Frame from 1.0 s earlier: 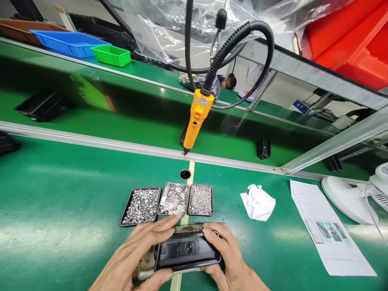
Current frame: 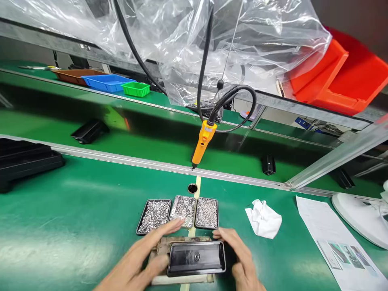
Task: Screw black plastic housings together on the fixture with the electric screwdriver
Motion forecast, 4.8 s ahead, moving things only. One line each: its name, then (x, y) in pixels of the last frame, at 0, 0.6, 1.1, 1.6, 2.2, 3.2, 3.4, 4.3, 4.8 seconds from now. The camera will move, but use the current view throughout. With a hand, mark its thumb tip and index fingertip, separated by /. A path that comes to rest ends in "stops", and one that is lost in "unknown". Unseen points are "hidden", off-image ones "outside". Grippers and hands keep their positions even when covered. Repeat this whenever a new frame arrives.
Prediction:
orange electric screwdriver: (204, 143) (204, 143) (204, 143) (204, 143) (204, 143) (204, 143) (202, 144) (221, 169) (232, 186)
small metal washer: hidden hidden (186, 212) (191, 231) (198, 256) stops
left hand: (168, 249)/(180, 222) (188, 208)/(186, 215) (189, 212)/(183, 225) (186, 253)/(192, 263) (184, 279)/(203, 258) (155, 212)/(157, 221) (156, 210)/(158, 217) (158, 212)/(160, 217) (179, 221)/(181, 223)
right hand: (237, 261)/(219, 230) (231, 228)/(221, 221) (227, 228)/(219, 221) (225, 228)/(218, 224) (224, 228)/(217, 224) (206, 169)/(213, 156) (190, 155)/(198, 145) (206, 167)/(211, 153) (213, 180)/(213, 171)

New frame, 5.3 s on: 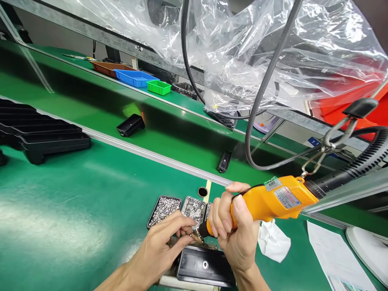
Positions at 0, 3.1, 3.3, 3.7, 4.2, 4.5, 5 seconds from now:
black plastic housing: (205, 266) (205, 257) (205, 258) (204, 265) (203, 268) (202, 268) (200, 268)
orange electric screwdriver: (261, 206) (226, 167) (227, 168) (241, 171) (275, 242) (269, 241) (261, 261)
left hand: (191, 233)/(197, 229) (203, 266)/(206, 243) (203, 269)/(206, 244) outside/(207, 249) outside/(204, 256) stops
right hand: (238, 195)/(232, 191) (214, 159)/(215, 162) (214, 159)/(215, 162) (226, 161)/(227, 164) (247, 225)/(242, 224) (239, 226)/(234, 224) (223, 243)/(222, 257)

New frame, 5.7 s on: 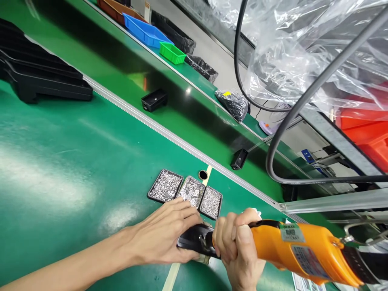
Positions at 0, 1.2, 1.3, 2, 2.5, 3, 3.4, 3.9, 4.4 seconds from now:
black plastic housing: (199, 241) (200, 236) (198, 239) (195, 196) (197, 190) (191, 194) (193, 193) stops
orange electric screwdriver: (285, 247) (311, 209) (261, 179) (236, 124) stops
white wiping cloth: (259, 226) (259, 226) (259, 226) (241, 212) (204, 208) (216, 216) (220, 204) (208, 202) (210, 214)
left hand: (196, 255)/(200, 230) (193, 251)/(202, 228) (196, 254)/(205, 223) (199, 181)/(204, 187) (197, 184)/(207, 189) (196, 184)/(202, 188) (195, 184)/(201, 189) (195, 182)/(200, 184) (197, 184)/(202, 189)
right hand: (240, 220)/(236, 237) (293, 194)/(288, 190) (262, 177)/(259, 168) (244, 210)/(240, 208) (211, 213)/(199, 208) (232, 209)/(229, 209) (198, 217)/(194, 205) (201, 218)/(201, 200) (211, 217)/(199, 213)

